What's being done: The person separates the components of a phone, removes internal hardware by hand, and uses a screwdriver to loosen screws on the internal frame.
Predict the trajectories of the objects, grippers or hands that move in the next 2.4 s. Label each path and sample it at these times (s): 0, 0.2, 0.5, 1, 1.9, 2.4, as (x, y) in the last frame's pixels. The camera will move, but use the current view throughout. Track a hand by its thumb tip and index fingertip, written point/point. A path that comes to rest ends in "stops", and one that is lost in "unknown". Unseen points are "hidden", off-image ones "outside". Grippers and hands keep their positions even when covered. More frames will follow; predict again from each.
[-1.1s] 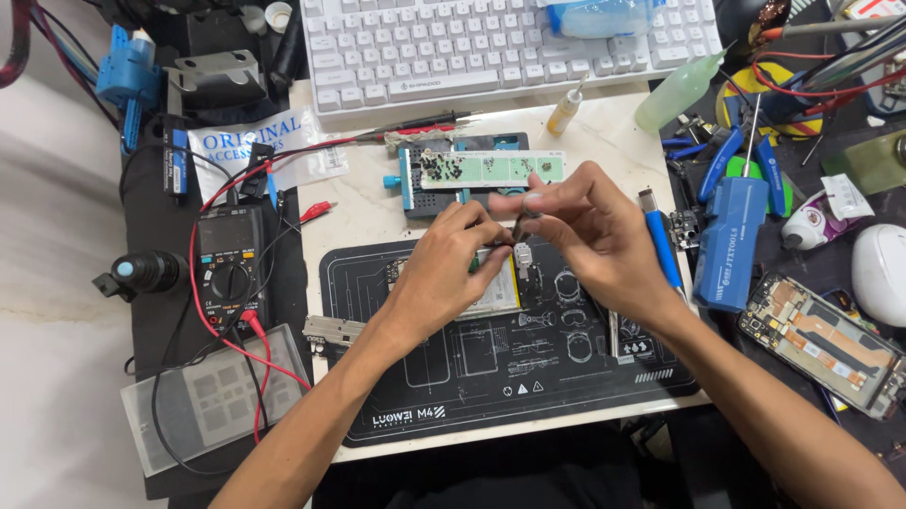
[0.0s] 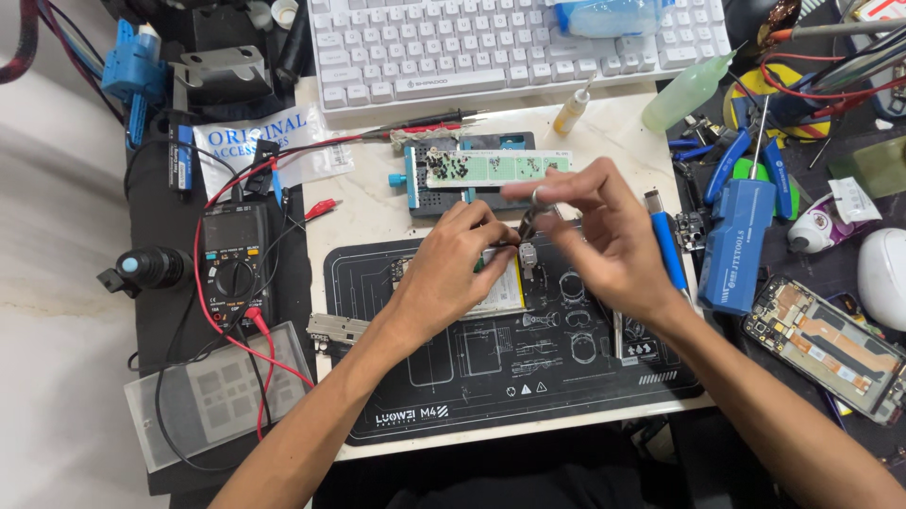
black precision screwdriver: (529, 221) (524, 227) (532, 221) (538, 215) (608, 165) (566, 208)
left hand: (511, 255)/(511, 240) (513, 254)/(509, 240) (513, 254)/(511, 242) (517, 249)/(511, 236) (488, 167)/(499, 144) (497, 219)/(510, 200)
right hand: (544, 228)/(551, 205) (532, 234)/(541, 212) (539, 224)/(546, 200) (558, 213)/(570, 191) (635, 153)/(662, 135) (579, 204)/(592, 179)

